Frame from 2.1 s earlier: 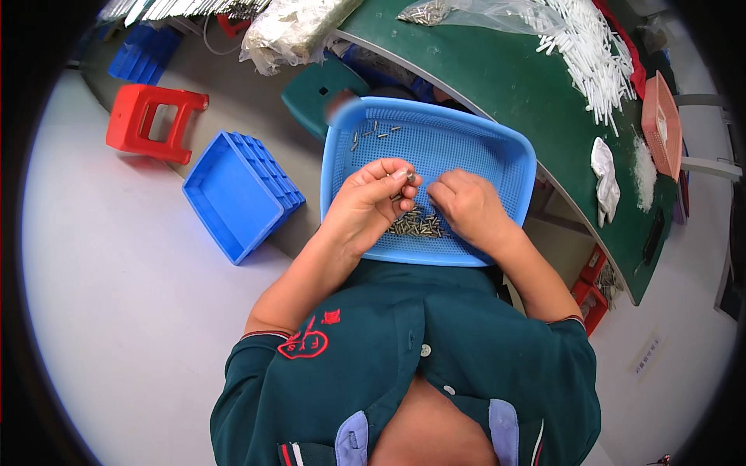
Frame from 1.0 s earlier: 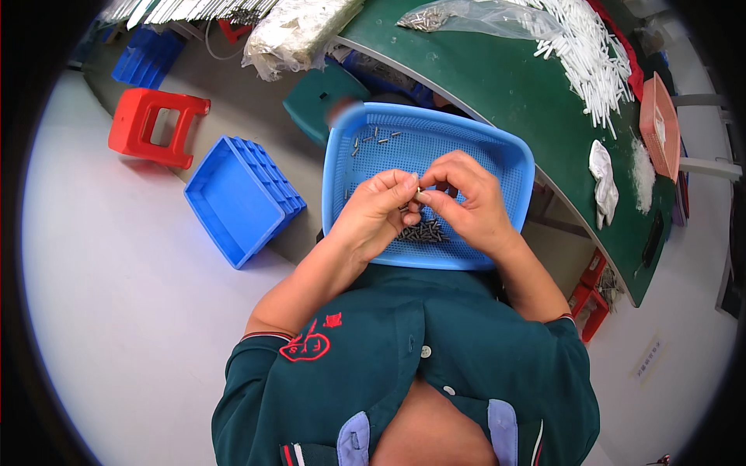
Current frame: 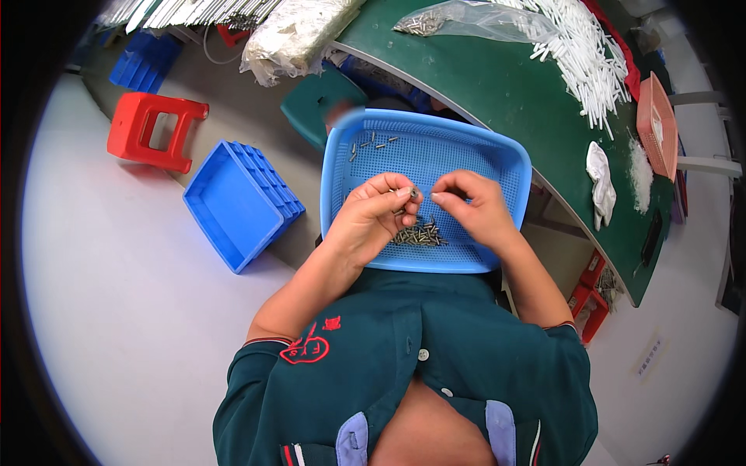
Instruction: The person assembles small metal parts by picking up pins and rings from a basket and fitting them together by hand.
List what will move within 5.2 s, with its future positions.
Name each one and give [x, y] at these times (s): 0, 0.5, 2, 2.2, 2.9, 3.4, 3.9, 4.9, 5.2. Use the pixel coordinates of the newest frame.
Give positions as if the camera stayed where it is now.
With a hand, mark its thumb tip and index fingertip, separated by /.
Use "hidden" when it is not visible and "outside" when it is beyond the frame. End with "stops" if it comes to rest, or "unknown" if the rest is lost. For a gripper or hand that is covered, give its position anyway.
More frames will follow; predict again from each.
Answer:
right hand: [438, 198]/[437, 193] [428, 201]/[427, 191] [435, 193]/[435, 191] [432, 196]/[431, 193] [426, 205]/[430, 194] [434, 199]/[436, 188] [441, 223]/[438, 217] [428, 201]/[427, 193] [426, 196]/[428, 187]

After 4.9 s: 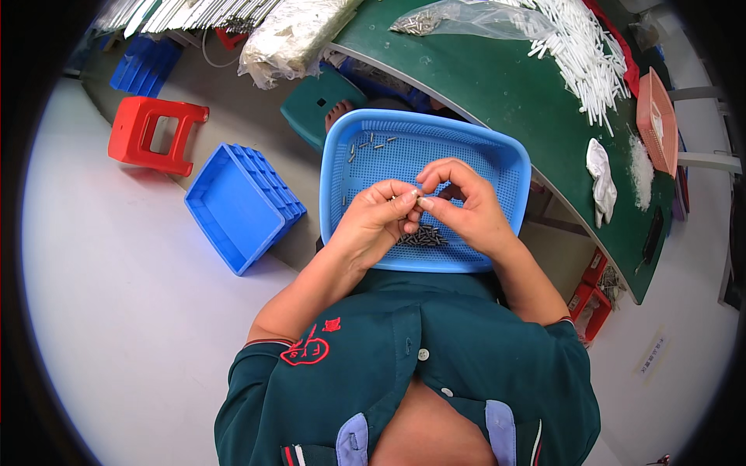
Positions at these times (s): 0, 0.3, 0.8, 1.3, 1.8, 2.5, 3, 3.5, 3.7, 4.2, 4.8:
small metal ring and pin assembly: [417, 196] [414, 190] [397, 176] [409, 193] [415, 197] [417, 194] [408, 186] [409, 192] stops
left hand: [409, 191]/[415, 195] [405, 181]/[413, 189] [387, 174]/[397, 167] [400, 190]/[405, 183] [407, 193]/[412, 191] [409, 187]/[417, 191] [400, 186]/[402, 176] [402, 190]/[404, 186] [405, 192]/[410, 191] [405, 186]/[411, 193] [407, 189]/[416, 187]
right hand: [427, 201]/[426, 193] [425, 196]/[427, 187] [417, 210]/[418, 206] [433, 195]/[435, 191] [427, 196]/[428, 192] [427, 202]/[431, 191] [430, 220]/[431, 217] [429, 214]/[432, 209] [431, 197]/[432, 195] [426, 202]/[426, 194] [431, 199]/[432, 191]

